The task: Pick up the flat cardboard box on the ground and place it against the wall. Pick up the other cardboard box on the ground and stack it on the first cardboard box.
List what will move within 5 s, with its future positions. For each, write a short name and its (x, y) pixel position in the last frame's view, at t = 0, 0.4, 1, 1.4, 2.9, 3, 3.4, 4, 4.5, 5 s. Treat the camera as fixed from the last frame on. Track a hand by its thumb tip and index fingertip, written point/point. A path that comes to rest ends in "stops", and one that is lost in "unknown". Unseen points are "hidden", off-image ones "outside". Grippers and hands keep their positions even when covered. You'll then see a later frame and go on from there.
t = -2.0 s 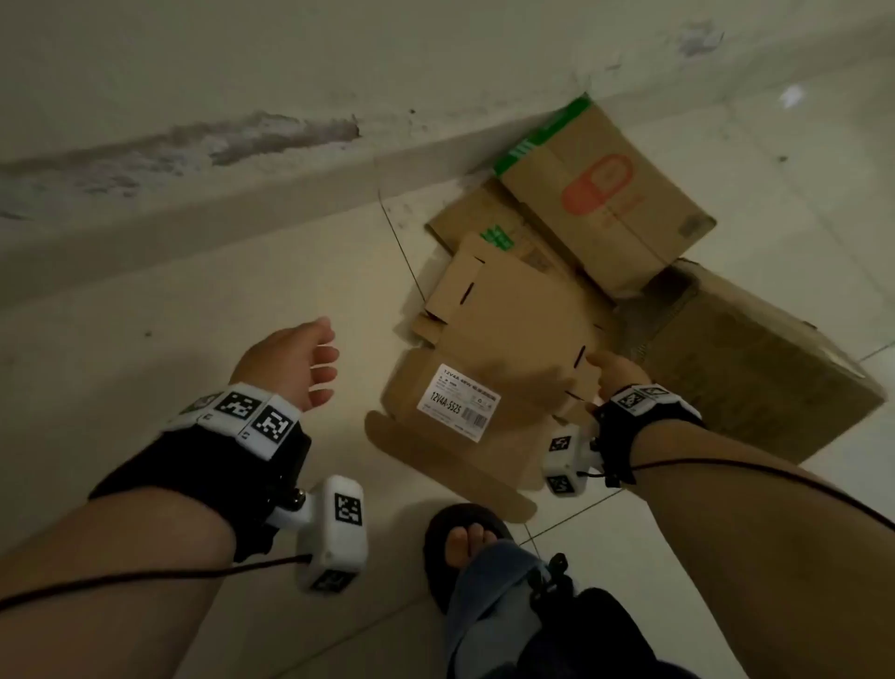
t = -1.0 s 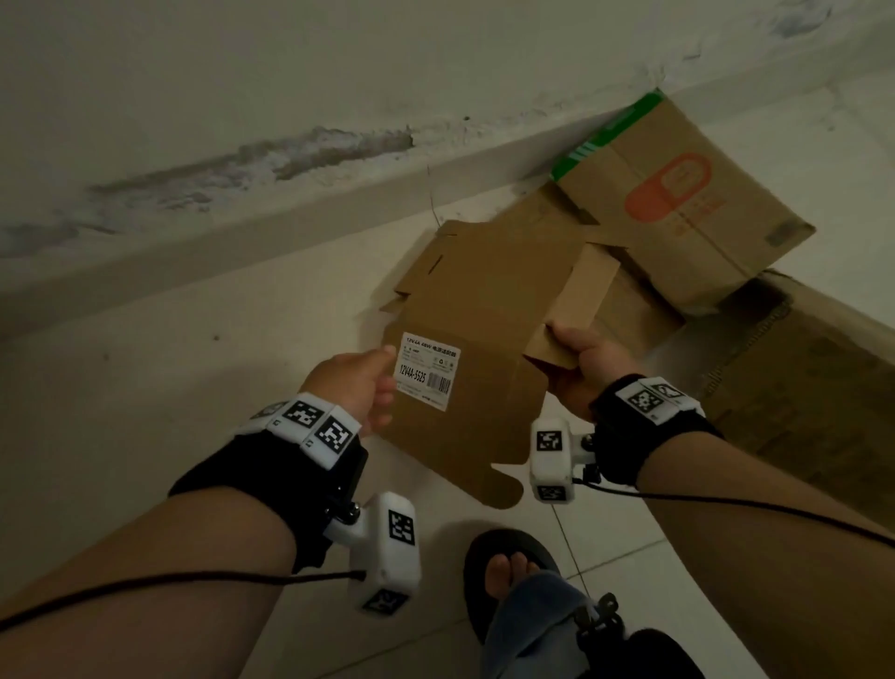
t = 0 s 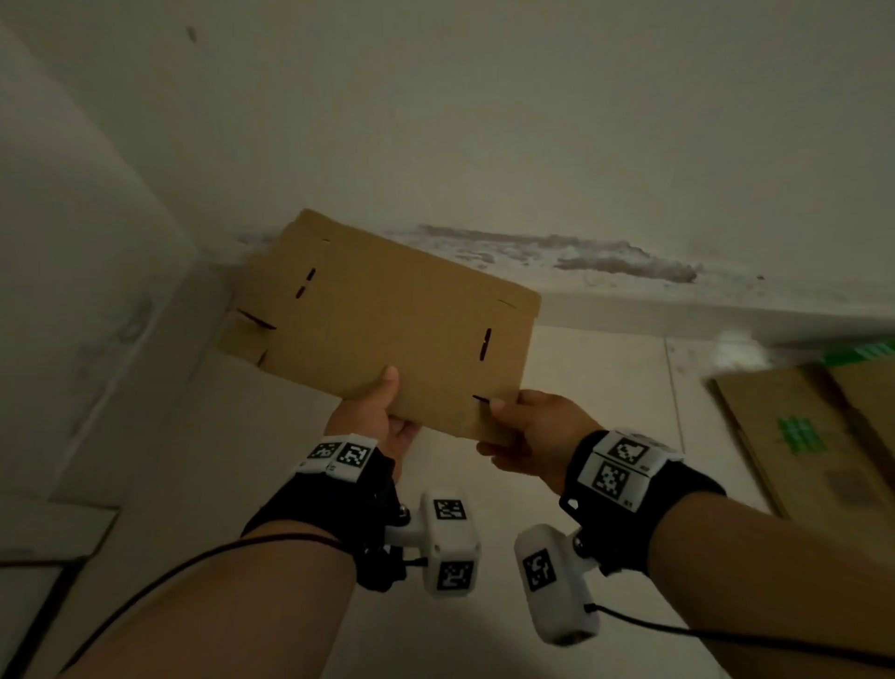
flat brown die-cut cardboard box with white label: (389, 325) (336, 358) (317, 366) (292, 365) stops
cardboard box with red logo and green tape: (825, 434) (825, 434) (825, 434) (825, 434) (825, 434) (892, 462) (859, 451) (697, 407) (556, 397) (491, 345)
left hand: (397, 367)/(388, 368) (303, 393)/(309, 402) (255, 422)/(254, 428) (268, 395)/(279, 407) (698, 378)/(674, 384) (701, 377)/(678, 385) (696, 381)/(673, 389) (645, 394)/(622, 394) (560, 413)/(535, 442) (521, 398)/(473, 415)
right hand: (491, 401)/(487, 403) (395, 402)/(396, 393) (341, 416)/(355, 397) (373, 401)/(386, 388) unknown

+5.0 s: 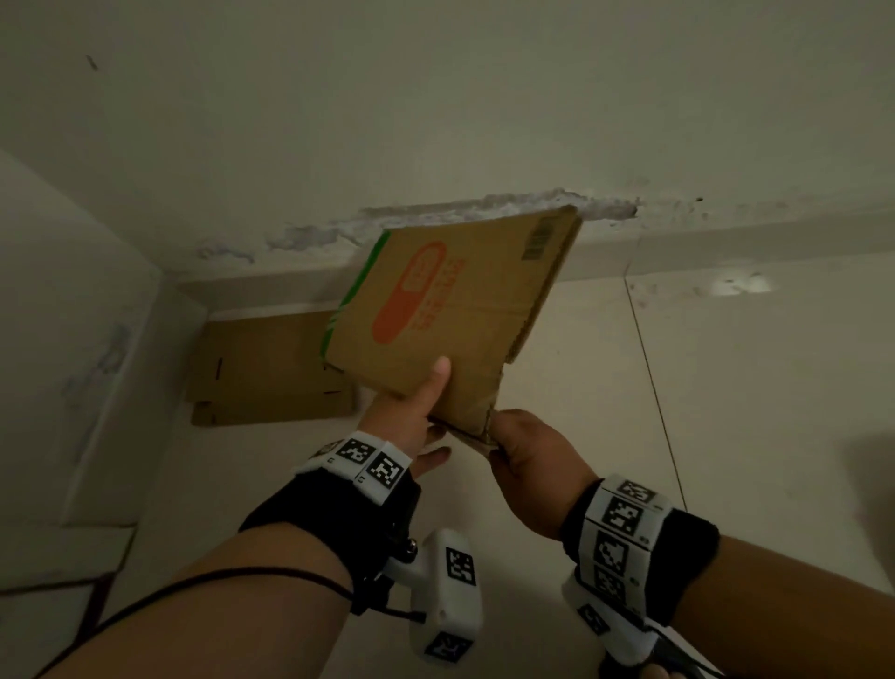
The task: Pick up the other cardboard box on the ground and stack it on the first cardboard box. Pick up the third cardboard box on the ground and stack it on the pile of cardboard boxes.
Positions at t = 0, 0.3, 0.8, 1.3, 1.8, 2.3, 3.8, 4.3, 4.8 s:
cardboard box with red logo and green tape: (441, 311) (447, 280) (455, 282) (408, 288) (333, 308) (319, 338) (264, 337) stops
left hand: (453, 351)/(428, 377) (484, 319)/(433, 318) (486, 373)/(452, 332) (400, 307)/(417, 341) (357, 348)/(342, 347) (301, 381)/(295, 391) (296, 356)/(289, 356) (471, 297)/(462, 274) (736, 337)/(712, 316)
right hand: (489, 443)/(455, 420) (500, 408)/(460, 366) (477, 282)/(447, 317) (458, 353)/(445, 336) (421, 383)/(427, 403) (374, 389)/(388, 365) (362, 345)/(398, 316) (618, 303)/(646, 275) outside

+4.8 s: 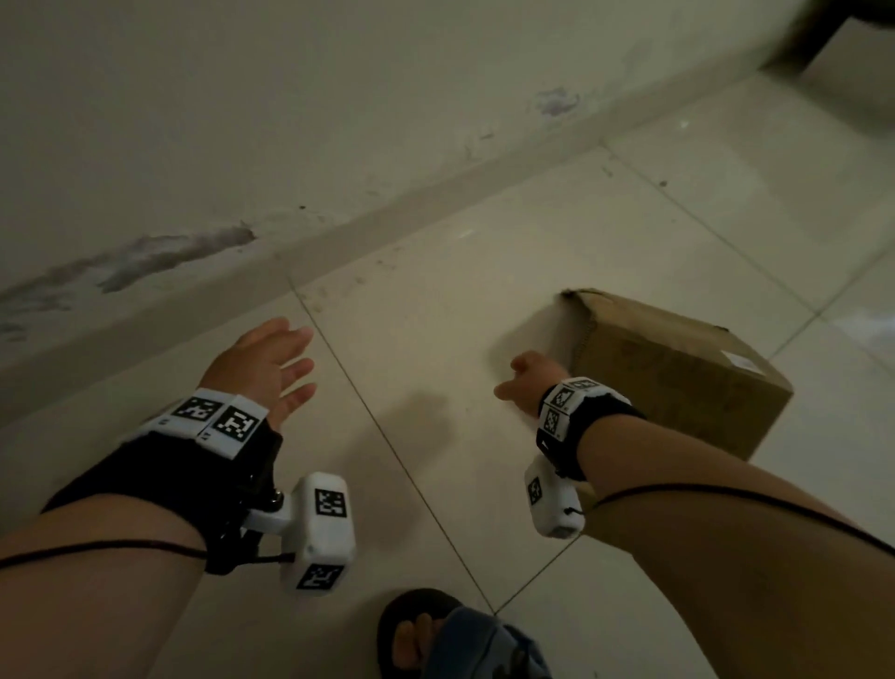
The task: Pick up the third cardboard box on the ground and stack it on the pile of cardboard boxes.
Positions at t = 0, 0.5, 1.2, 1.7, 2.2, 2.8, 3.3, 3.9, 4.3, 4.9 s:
torn cardboard box with black printed text: (674, 385) (661, 395) (481, 413) outside hidden hidden hidden hidden hidden hidden
left hand: (298, 335)/(294, 319) (334, 345)/(329, 332) (179, 362)/(178, 344) outside unknown
right hand: (494, 390)/(512, 367) (562, 410)/(554, 384) (458, 345)/(472, 345) outside/(24, 338) unknown

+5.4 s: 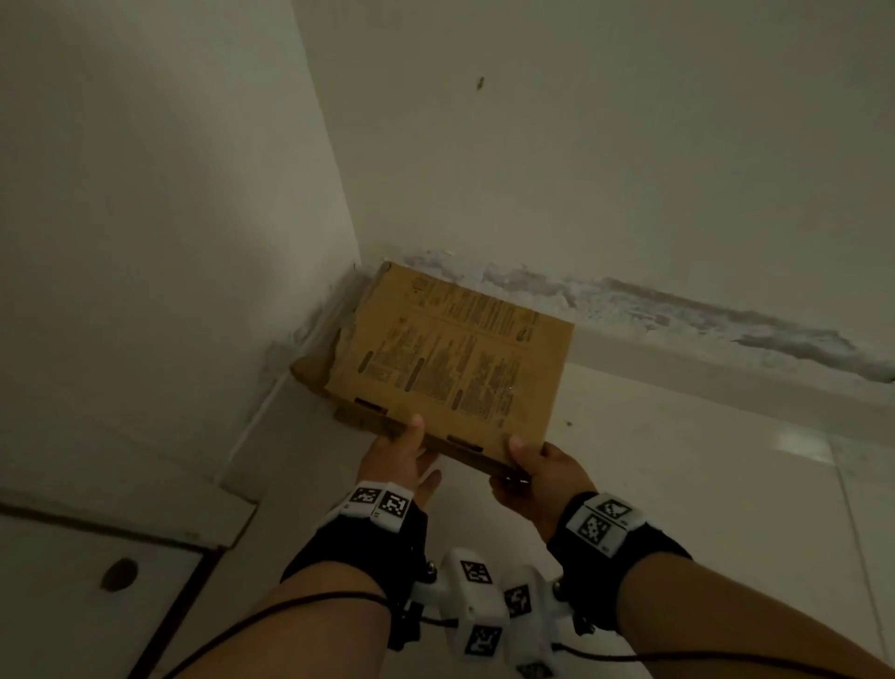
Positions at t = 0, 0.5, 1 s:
torn cardboard box with black printed text: (450, 364) (445, 368) (429, 364)
left hand: (417, 418)/(417, 422) (416, 434)/(418, 441) (413, 437)/(414, 441)
right hand: (508, 443)/(505, 451) (493, 419)/(514, 428) (478, 414)/(494, 415)

